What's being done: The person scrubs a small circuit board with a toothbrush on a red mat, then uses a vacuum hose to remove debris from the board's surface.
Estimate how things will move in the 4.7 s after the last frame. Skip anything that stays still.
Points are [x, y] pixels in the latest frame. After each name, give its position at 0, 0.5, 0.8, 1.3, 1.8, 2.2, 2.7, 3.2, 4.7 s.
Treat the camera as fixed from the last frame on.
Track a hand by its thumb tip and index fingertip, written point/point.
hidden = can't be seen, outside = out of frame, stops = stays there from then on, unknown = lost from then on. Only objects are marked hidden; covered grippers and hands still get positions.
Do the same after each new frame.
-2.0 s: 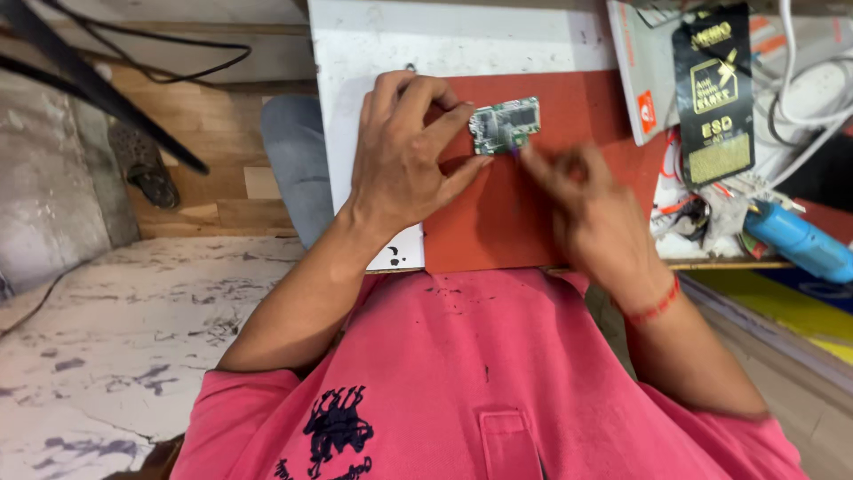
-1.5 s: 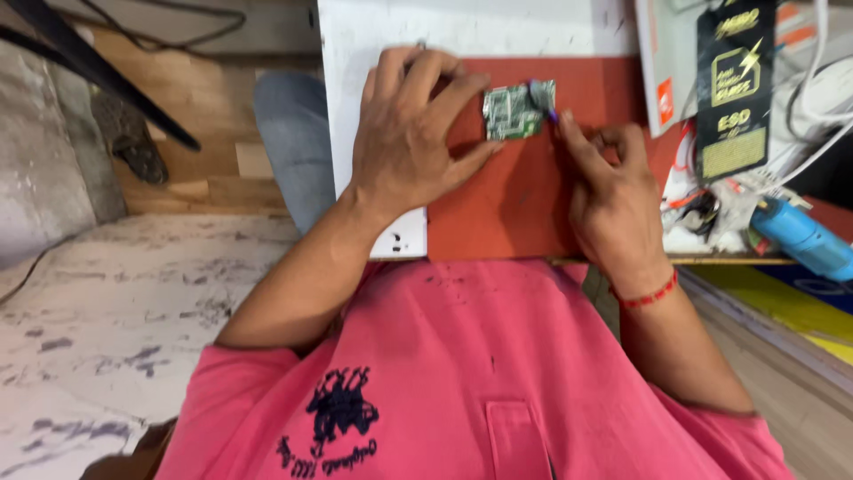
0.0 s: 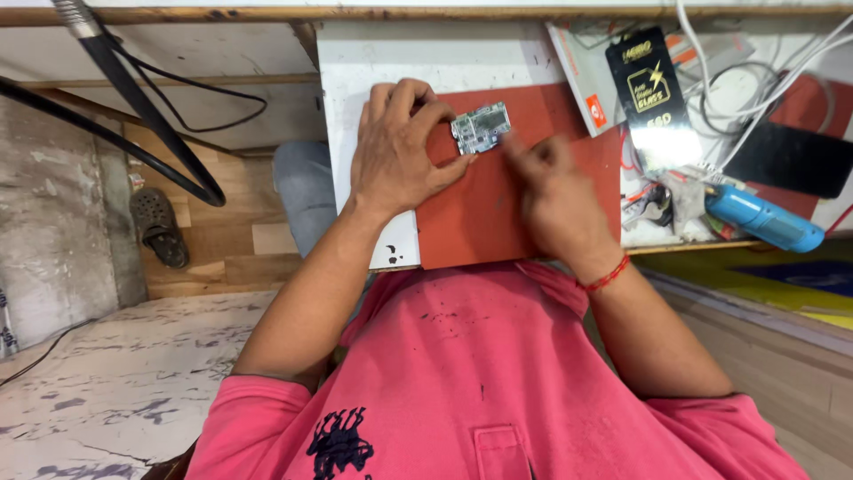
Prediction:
small green circuit board: [480, 129] [480, 123] [490, 111] [488, 115] [486, 117] [485, 110] [488, 114] [487, 116] [471, 104]
purple and teal toothbrush: [498, 137] [487, 121] [494, 126] [513, 107] [511, 125] [481, 131] [486, 134] [554, 101] [519, 94]
left hand: [467, 159]/[448, 121] [468, 157]/[448, 120] [473, 149]/[454, 109] [476, 148]/[453, 109] [472, 142]/[459, 97] [467, 145]/[455, 100] [472, 145]/[460, 99] [477, 151]/[457, 100] outside
right hand: [535, 178]/[504, 132] [530, 173]/[499, 128] [534, 167]/[502, 129] [546, 157]/[514, 116] [549, 173]/[515, 125] [535, 167]/[498, 126] [535, 170]/[496, 124] [571, 148]/[560, 101] [537, 143]/[542, 119]

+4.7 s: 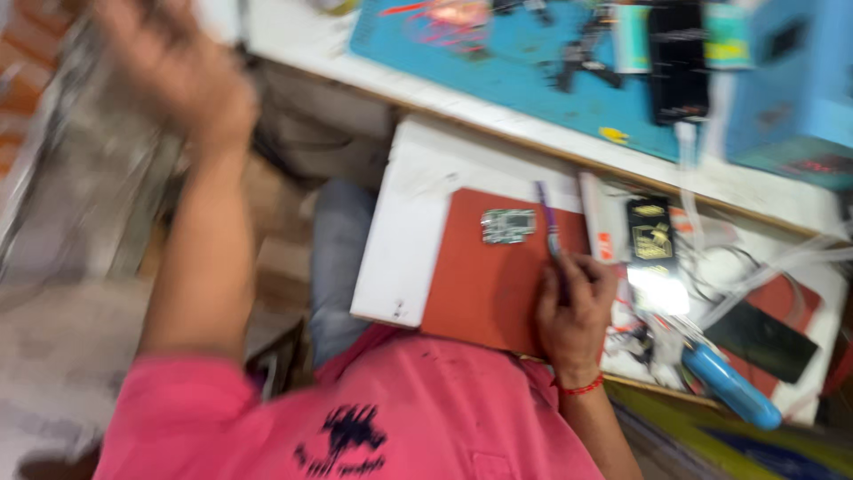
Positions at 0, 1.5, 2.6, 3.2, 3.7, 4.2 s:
small green circuit board: [508, 225] [504, 242] [500, 238] [486, 242] [488, 238] [490, 236]
purple and teal toothbrush: [550, 233] [582, 241] stops
left hand: outside [426, 241]/[438, 229] [445, 244]/[452, 230] [452, 238]/[455, 226] [457, 247]/[460, 229] [453, 240]/[459, 229]
right hand: [553, 275]/[563, 258] [500, 267]/[524, 220] [518, 254]/[525, 218] [509, 249]/[516, 222] [514, 251]/[520, 223] [516, 252]/[525, 222]

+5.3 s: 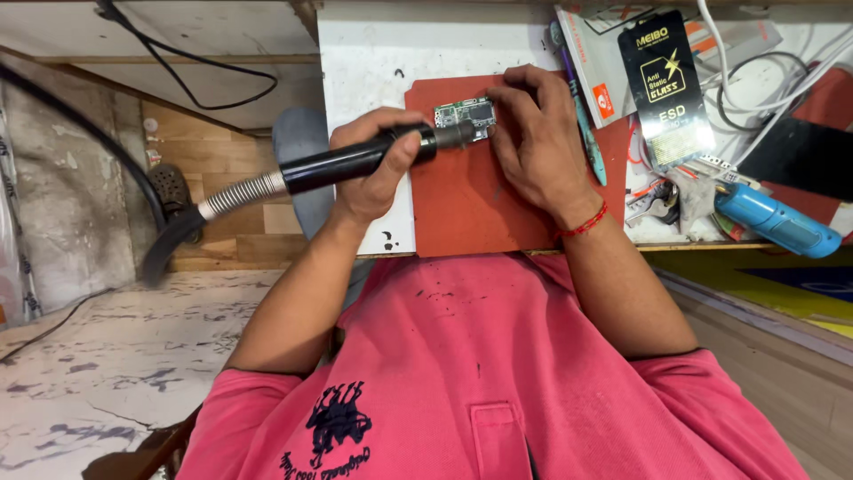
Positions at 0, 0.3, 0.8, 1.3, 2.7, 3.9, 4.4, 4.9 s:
small green circuit board: [465, 117] [466, 113] [467, 115] [469, 122] [468, 118] [476, 103] stops
black nozzle wand with hose: [357, 160] [349, 141] [358, 151] [362, 152] [359, 163] [365, 141] [375, 155] [379, 153]
left hand: [409, 125]/[415, 114] [406, 119]/[406, 106] [423, 132]/[419, 108] [420, 122]/[415, 97] [414, 122]/[414, 107] [429, 122]/[421, 95] [443, 134]/[435, 101] [439, 130]/[431, 102]
right hand: [497, 125]/[497, 87] [495, 125]/[495, 87] [496, 122]/[496, 84] [499, 126]/[499, 88] [500, 124]/[499, 83] [504, 112]/[502, 68] [508, 108]/[507, 67] [511, 112]/[510, 66]

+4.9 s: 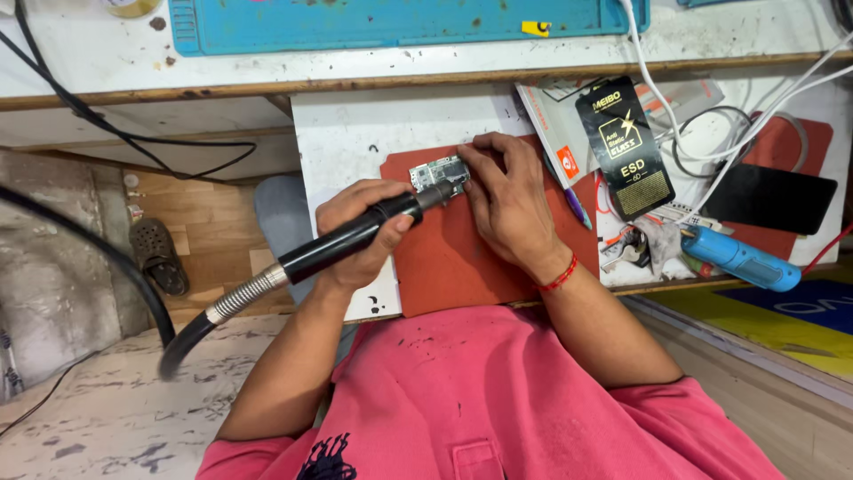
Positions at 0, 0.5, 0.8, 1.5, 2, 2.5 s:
small green circuit board: [439, 176] [436, 180] [438, 186] [444, 185] [429, 178] [404, 173]
black nozzle wand with hose: [349, 237] [350, 249] [342, 245] [345, 236] [332, 248] [307, 261]
left hand: [403, 214]/[395, 188] [403, 224]/[395, 192] [395, 211]/[387, 184] [403, 219]/[396, 190] [378, 211]/[374, 193] [358, 227]/[351, 202]
right hand: [469, 187]/[463, 150] [467, 188]/[460, 153] [469, 190]/[461, 155] [469, 187]/[463, 155] [458, 183]/[443, 154] [441, 179]/[422, 154]

